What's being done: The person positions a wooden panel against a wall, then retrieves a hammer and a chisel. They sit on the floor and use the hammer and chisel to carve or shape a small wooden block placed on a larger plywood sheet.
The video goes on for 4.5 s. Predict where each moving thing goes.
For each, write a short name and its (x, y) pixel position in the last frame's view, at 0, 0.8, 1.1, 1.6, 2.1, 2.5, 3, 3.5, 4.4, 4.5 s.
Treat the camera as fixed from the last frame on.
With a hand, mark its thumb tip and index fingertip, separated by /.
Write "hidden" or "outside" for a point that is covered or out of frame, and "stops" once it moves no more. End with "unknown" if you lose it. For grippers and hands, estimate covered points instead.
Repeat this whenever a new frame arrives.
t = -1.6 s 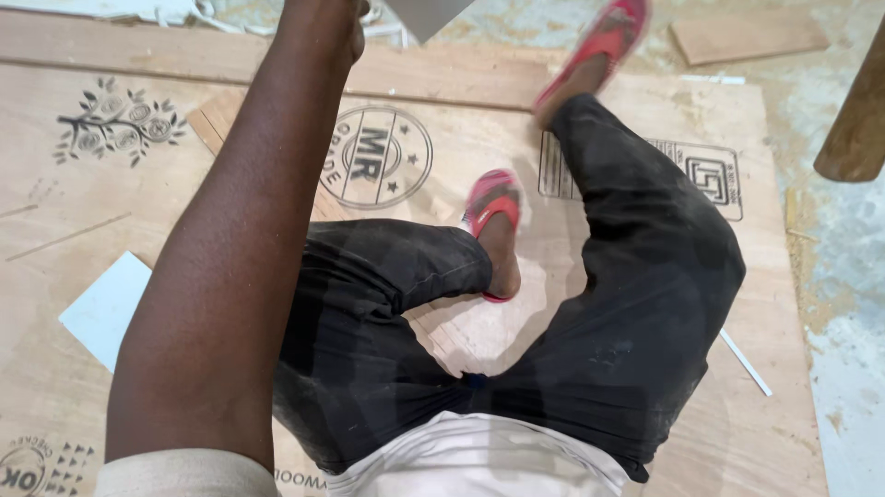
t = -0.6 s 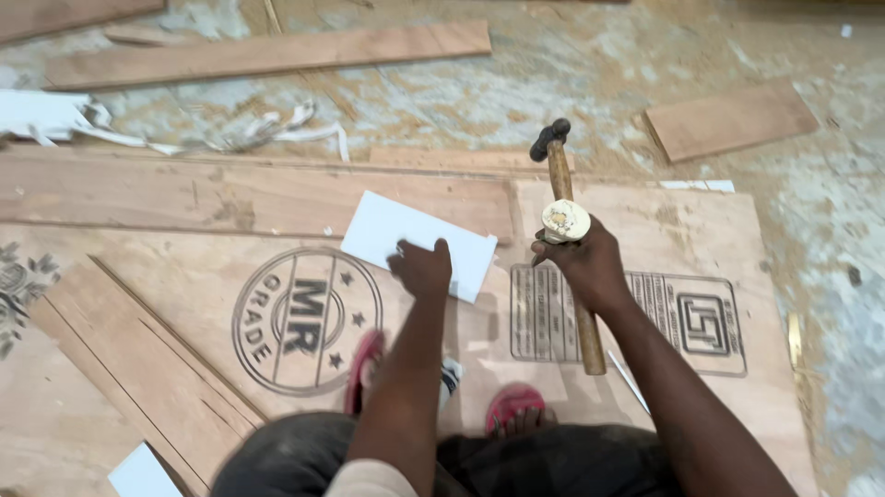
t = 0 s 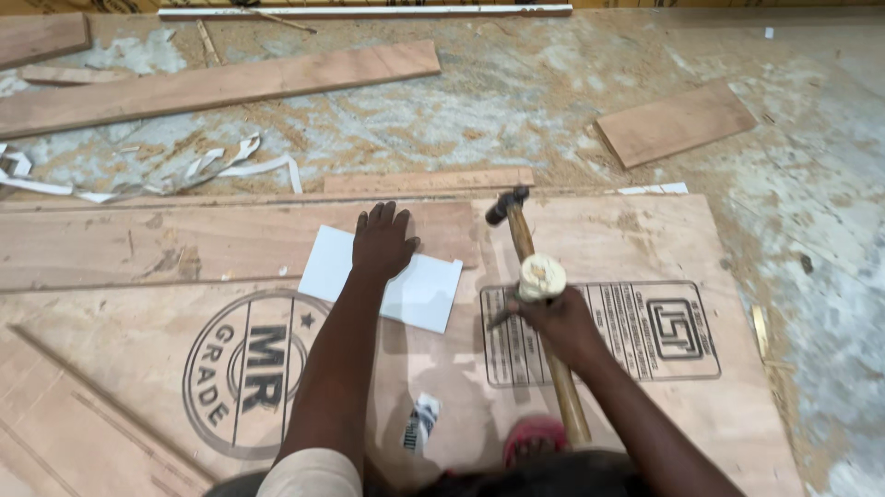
ball-peen hammer with wooden handle: (542, 311) (557, 316) (580, 379) (559, 396) (560, 359) (555, 336) (550, 347) (517, 353) (502, 473) (507, 466)
green chisel with cream top: (530, 293) (545, 310) (568, 356) (542, 375) (550, 334) (547, 321) (539, 332) (486, 329) (419, 305) (421, 306)
small white laminated panel: (380, 279) (373, 351) (404, 345) (400, 346) (371, 287) (361, 290) (363, 344) (355, 356) stops
long plywood plank: (235, 246) (275, 297) (261, 286) (261, 286) (261, 286) (246, 287) (204, 318) (179, 355) stops
left hand: (415, 243)/(402, 213) (423, 289)/(406, 253) (420, 340)/(421, 281) (417, 358)/(453, 311) (425, 299)/(424, 244) (441, 280)/(423, 256) (448, 344)/(431, 313) (483, 348)/(483, 320) (428, 320)/(429, 296) (428, 323)/(430, 297)
right hand: (511, 305)/(513, 298) (523, 324)/(531, 312) (540, 365)/(548, 353) (517, 387)/(527, 369) (529, 341)/(537, 328) (527, 329)/(539, 316) (515, 341)/(524, 327) (484, 362)/(501, 315) (477, 439)/(497, 400) (475, 433)/(494, 397)

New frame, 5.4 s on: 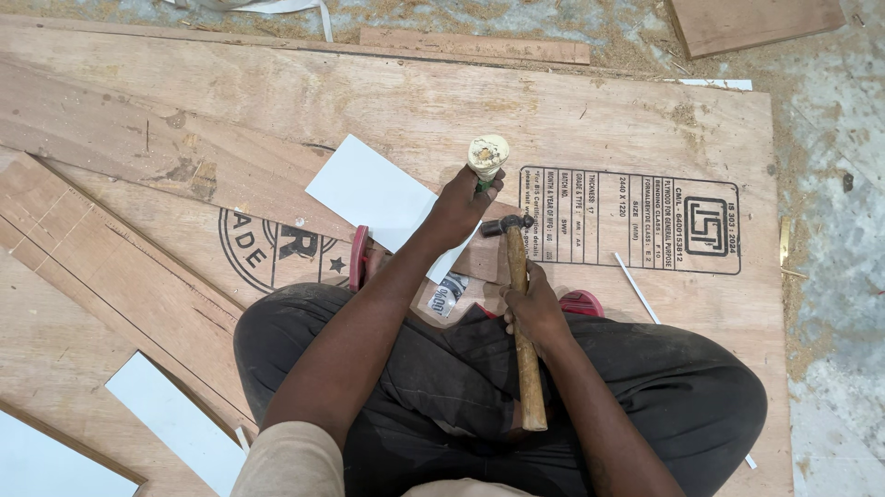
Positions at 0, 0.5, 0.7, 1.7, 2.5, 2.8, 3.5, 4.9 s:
ball-peen hammer with wooden handle: (523, 320) (524, 321) (524, 321) (535, 307) (579, 280) (579, 287) (578, 276) (575, 280)
left hand: (493, 189)/(498, 173) (494, 188)/(498, 173) (494, 188)/(497, 172) (496, 194)/(495, 177) (493, 187)/(495, 174) (494, 187)/(497, 172) (494, 202)/(493, 190) (487, 200)/(486, 196)
right hand: (501, 290)/(522, 264) (502, 290)/(522, 264) (502, 291)/(522, 264) (518, 277)/(538, 246) (559, 281)/(563, 264) stops

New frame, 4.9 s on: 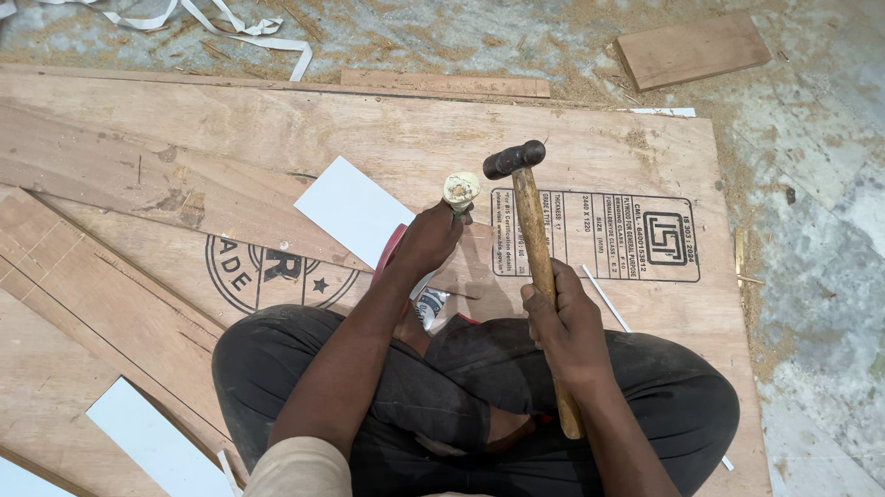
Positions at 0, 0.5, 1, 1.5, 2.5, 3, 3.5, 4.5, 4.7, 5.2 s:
ball-peen hammer with wooden handle: (543, 284) (545, 287) (564, 254) (539, 275) (545, 278) (536, 291) (534, 294) (559, 256) (535, 266) (533, 262)
right hand: (526, 288)/(530, 267) (525, 292)/(530, 269) (543, 285)/(551, 249) (520, 274)/(523, 252) (526, 283)/(530, 257) (518, 293)/(524, 267) (517, 294)/(522, 268) (538, 288)/(545, 251) (519, 282)/(531, 249) (517, 276)/(531, 246)

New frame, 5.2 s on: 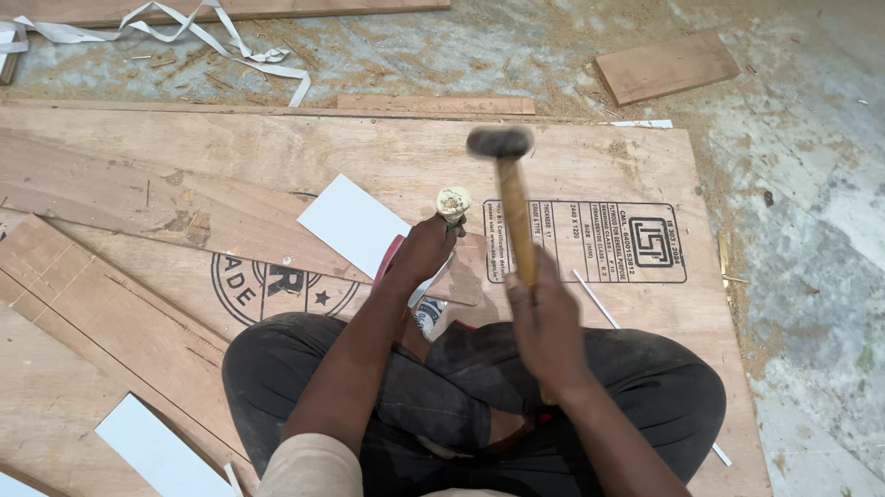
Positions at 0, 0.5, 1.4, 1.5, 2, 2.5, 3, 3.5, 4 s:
ball-peen hammer with wooden handle: (524, 262) (525, 255) (527, 303) (523, 308) (519, 314) (520, 313) (520, 311) (605, 219) (557, 235)
right hand: (510, 276)/(522, 248) (509, 275)/(521, 241) (513, 299)/(519, 280) (510, 304)/(515, 285) (505, 308)/(512, 290) (507, 307)/(510, 289) (505, 305)/(512, 286) (562, 284)/(570, 248) (542, 273)/(547, 235)

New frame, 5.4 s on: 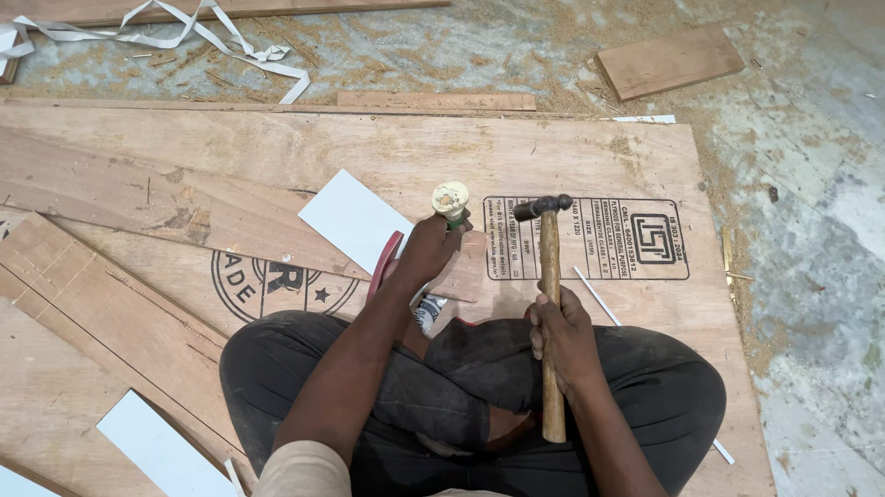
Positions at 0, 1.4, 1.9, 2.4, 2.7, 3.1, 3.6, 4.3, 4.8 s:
ball-peen hammer with wooden handle: (550, 315) (539, 316) (540, 316) (551, 290) (540, 300) (537, 295) (535, 304) stops
green chisel with cream top: (452, 218) (460, 225) (469, 230) (469, 222) (469, 224) (466, 223) (442, 207) (457, 221) (470, 230)
left hand: (459, 230)/(465, 217) (463, 234)/(457, 230) (466, 240)/(460, 226) (465, 235)/(458, 223) (464, 236)/(455, 227) (463, 237)/(454, 228) (455, 219)/(455, 217) (461, 233)/(447, 232) (465, 239)/(459, 229)
right hand: (540, 294)/(534, 287) (526, 302)/(525, 291) (528, 298)/(526, 287) (537, 294)/(540, 273) (526, 301)/(530, 278) (522, 296)/(527, 274) (522, 295)/(517, 281) stops

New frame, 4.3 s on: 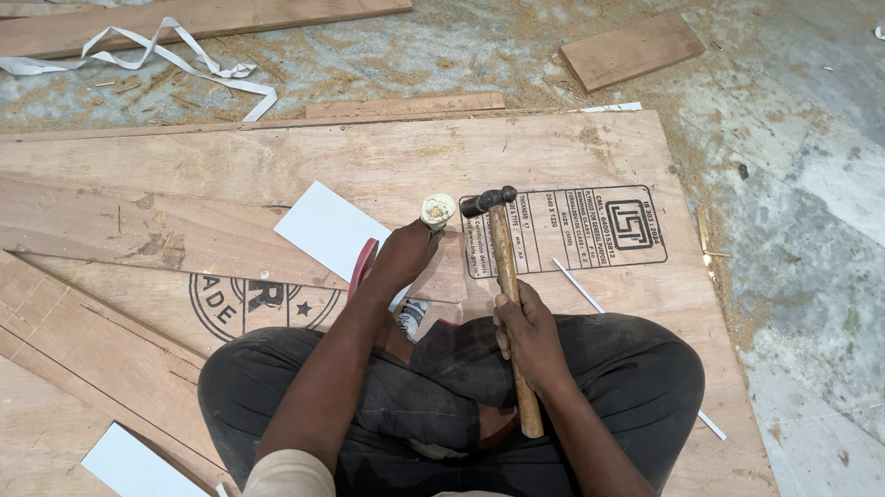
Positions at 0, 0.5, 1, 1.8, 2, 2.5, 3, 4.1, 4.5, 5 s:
ball-peen hammer with wooden handle: (510, 306) (512, 303) (552, 303) (515, 336) (513, 339) stops
green chisel with cream top: (436, 225) (449, 232) (464, 233) (400, 210) (415, 215) (427, 222) (432, 224) stops
left hand: (440, 236)/(427, 236) (445, 242)/(438, 232) (454, 244)/(450, 235) (420, 217)/(423, 213) (429, 222)/(429, 213) (439, 232)/(437, 222) (441, 231)/(432, 230) stops
right hand: (498, 296)/(496, 283) (500, 292)/(495, 284) (534, 306)/(532, 284) (501, 322)/(495, 305) (495, 326)/(495, 305) (492, 327)/(493, 310) stops

